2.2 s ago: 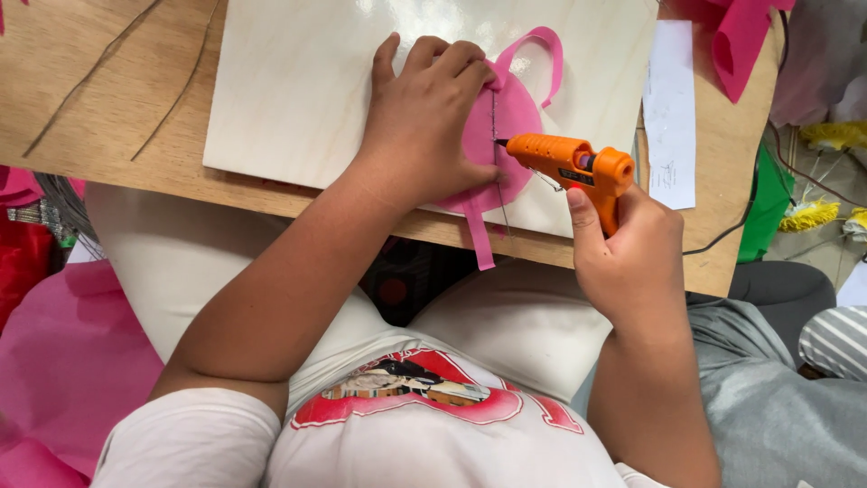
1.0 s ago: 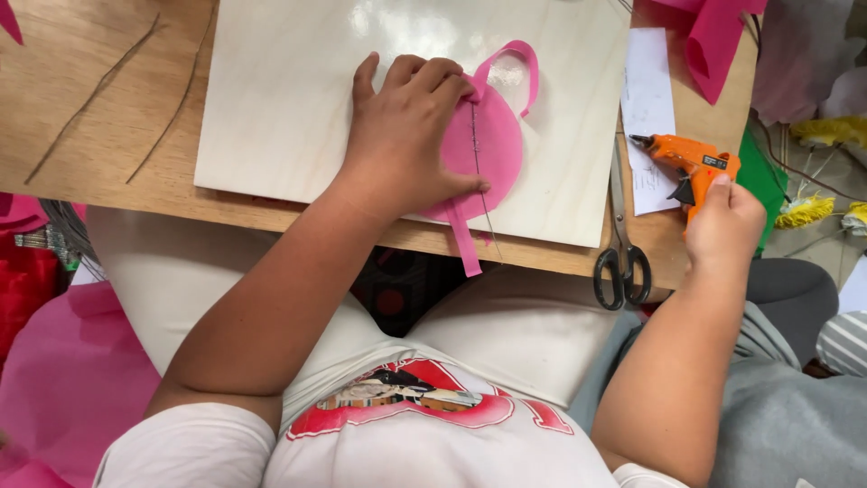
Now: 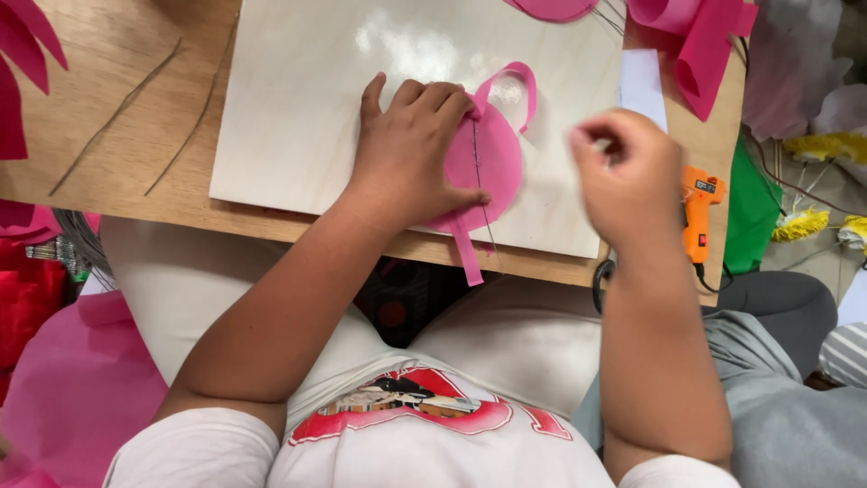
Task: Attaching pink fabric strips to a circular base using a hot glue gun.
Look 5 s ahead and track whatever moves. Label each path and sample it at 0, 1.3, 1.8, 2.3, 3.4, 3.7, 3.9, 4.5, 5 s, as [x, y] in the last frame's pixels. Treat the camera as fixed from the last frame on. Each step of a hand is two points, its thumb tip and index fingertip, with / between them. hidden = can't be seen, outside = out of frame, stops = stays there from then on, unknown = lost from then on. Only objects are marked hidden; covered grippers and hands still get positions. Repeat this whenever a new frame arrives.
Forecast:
long pink fabric strip: [516, 66] [494, 124] [495, 166] [480, 187] [473, 173] [474, 172] [479, 172] [473, 174] [469, 170]
left hand: [485, 200]/[468, 114] [485, 194]/[465, 114] [482, 184]/[465, 109] [474, 182]/[464, 116] [486, 186]/[465, 98] [474, 179]/[464, 106] [468, 174]/[463, 103] [488, 198]/[466, 108] [467, 196]/[461, 101]
right hand: [586, 130]/[585, 133] [501, 163]/[487, 154] [497, 186]/[474, 173] [495, 198]/[467, 178] [507, 221]/[490, 169] [456, 188]/[468, 122] [449, 202]/[471, 139] [480, 230]/[477, 190] [449, 187]/[466, 116]

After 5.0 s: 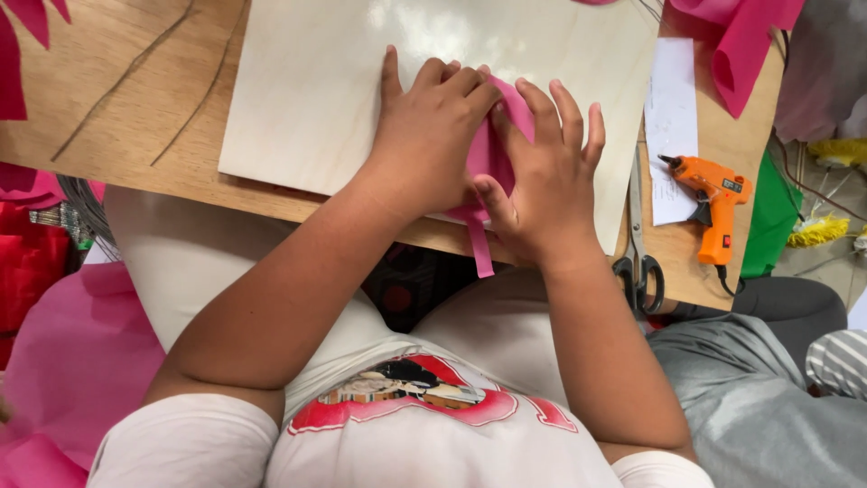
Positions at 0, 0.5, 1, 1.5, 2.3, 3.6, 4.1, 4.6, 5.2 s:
orange hot glue gun: [715, 187] [715, 187] [715, 187] [715, 187] [715, 187] [719, 183] [765, 176] outside [638, 185]
long pink fabric strip: [493, 157] [490, 163] [504, 148] [506, 168] [526, 116] [523, 85] [520, 85] [527, 70] [519, 57]
pink fabric circle with wire: [484, 148] [484, 148] [484, 148] [484, 148] [484, 148] [484, 148] [484, 148] [492, 123] [488, 116]
white paper slip: [671, 129] [671, 129] [671, 129] [671, 129] [671, 129] [671, 129] [700, 131] [682, 123] [682, 123]
left hand: [486, 184]/[487, 83] [498, 191]/[486, 94] [495, 195]/[499, 98] [501, 200]/[498, 99] [477, 167]/[497, 111] [491, 156]/[504, 144] [486, 156]/[501, 142] [503, 190]/[507, 132] [498, 194]/[510, 111]
right hand: [473, 174]/[492, 99] [480, 188]/[485, 135] [491, 204]/[497, 162] [492, 267]/[514, 204] [539, 94]/[535, 92] [713, 222]/[728, 215] [684, 201]/[747, 227] [843, 215]/[844, 193] [620, 211]/[609, 229]

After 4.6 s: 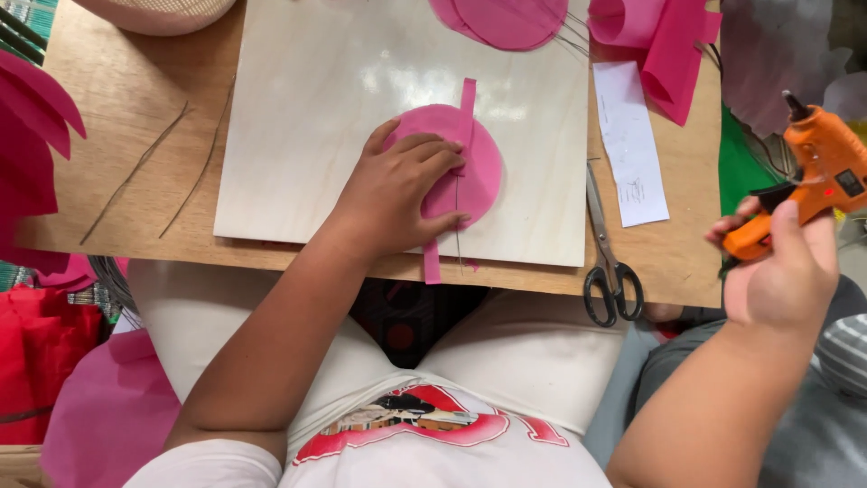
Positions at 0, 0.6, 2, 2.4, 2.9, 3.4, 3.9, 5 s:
orange hot glue gun: [829, 169] [579, 203] [524, 190] [526, 196] [526, 196] [526, 197] [528, 197] [524, 206]
left hand: [465, 223]/[460, 172] [462, 227]/[460, 154] stops
right hand: [786, 204]/[785, 184] [570, 228]/[566, 245] [521, 212]/[541, 236] [526, 220]/[552, 250] [525, 219]/[553, 253] [526, 219]/[554, 254] [527, 220]/[551, 249] [526, 231]/[544, 249]

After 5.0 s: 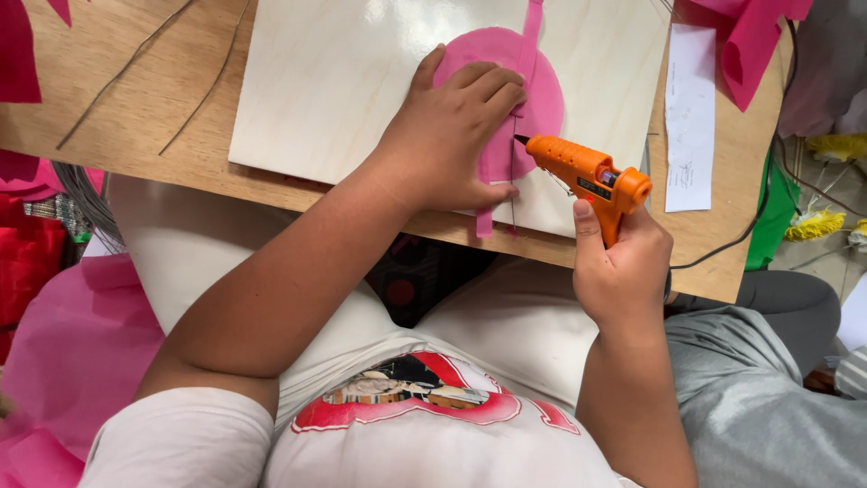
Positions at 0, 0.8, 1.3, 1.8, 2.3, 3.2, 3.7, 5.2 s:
orange hot glue gun: [593, 175] [595, 177] [589, 176] [603, 182] [599, 183] [594, 189] stops
right hand: [583, 203]/[595, 224] [586, 203]/[596, 228] [580, 202]/[594, 229] [595, 207]/[599, 221] [590, 207]/[602, 233] [586, 216]/[606, 255] [581, 217]/[598, 246] [585, 220]/[614, 261]

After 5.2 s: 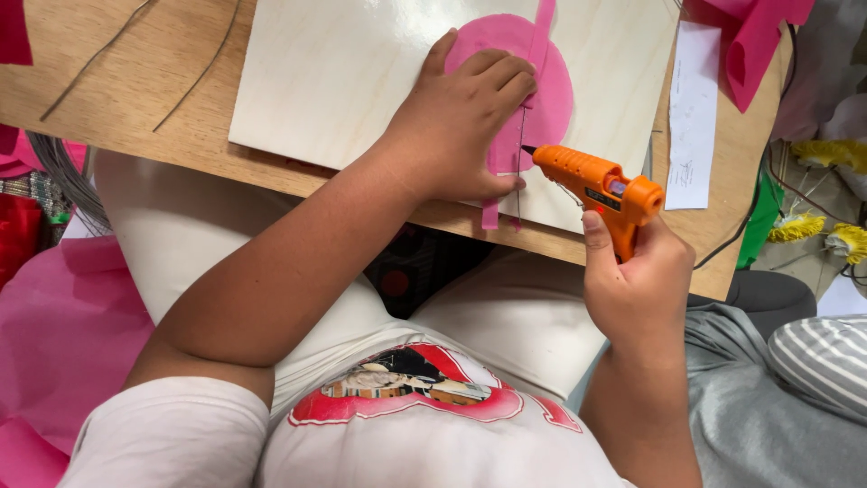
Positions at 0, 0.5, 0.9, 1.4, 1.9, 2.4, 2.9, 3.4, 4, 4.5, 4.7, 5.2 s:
orange hot glue gun: [601, 187] [604, 188] [604, 189] [605, 183] [603, 184] [667, 176] [749, 165] [727, 162] stops
long pink fabric strip: [539, 42] [539, 42] [540, 41] [539, 42] [539, 42] [537, 43] [539, 40] [544, 41] [531, 58] [530, 141] [525, 151] [520, 147]
left hand: [517, 184]/[530, 93] [516, 183]/[530, 91] [517, 183]/[531, 90] [520, 181]/[528, 95] [520, 179]/[528, 93] [518, 188]/[529, 90] [519, 190]/[529, 92] [520, 192]/[545, 70] [518, 195]/[538, 35] [513, 174]/[533, 99] [515, 179]/[528, 105] [509, 174]/[531, 111]
right hand: [593, 215]/[619, 255] [594, 215]/[618, 253] [595, 214]/[618, 252] [596, 210]/[613, 240] [595, 211]/[616, 246] [659, 202]/[672, 194] [776, 189]/[754, 219] [732, 144]/[742, 140] [534, 71]/[537, 75] [539, 154]/[540, 153] [537, 168]/[531, 163] [548, 189]/[526, 175]

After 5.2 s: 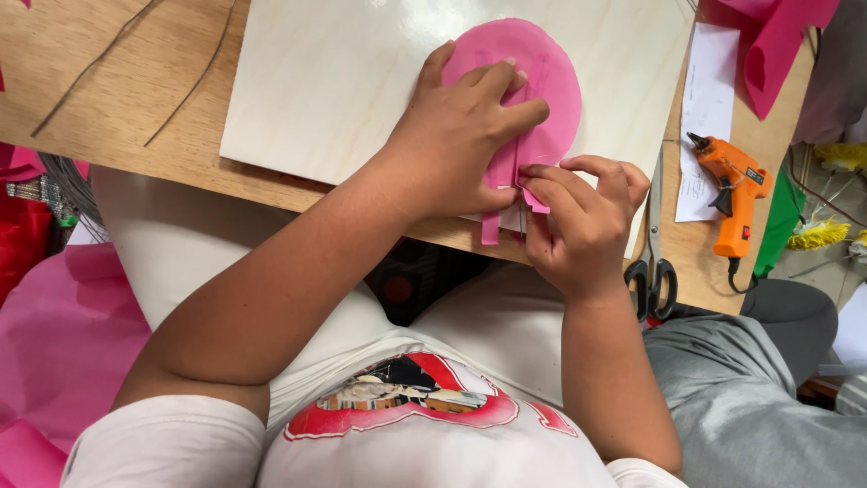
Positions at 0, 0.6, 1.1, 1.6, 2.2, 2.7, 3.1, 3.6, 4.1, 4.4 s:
left hand: [510, 187]/[533, 123] [515, 191]/[531, 132] [519, 174]/[530, 128] [522, 175]/[559, 68] [521, 180]/[558, 76] [530, 193]/[556, 75] [523, 195]/[558, 73] [518, 200]/[557, 80] [522, 190]/[556, 81] [524, 195]/[558, 81]
right hand: [550, 204]/[527, 190] [543, 201]/[521, 187] [537, 222]/[522, 210] [516, 212]/[525, 131] [513, 236]/[518, 175] [524, 210]/[512, 149] [573, 160]/[585, 172] [504, 222]/[541, 127] [518, 240]/[551, 135] [523, 237]/[568, 130]

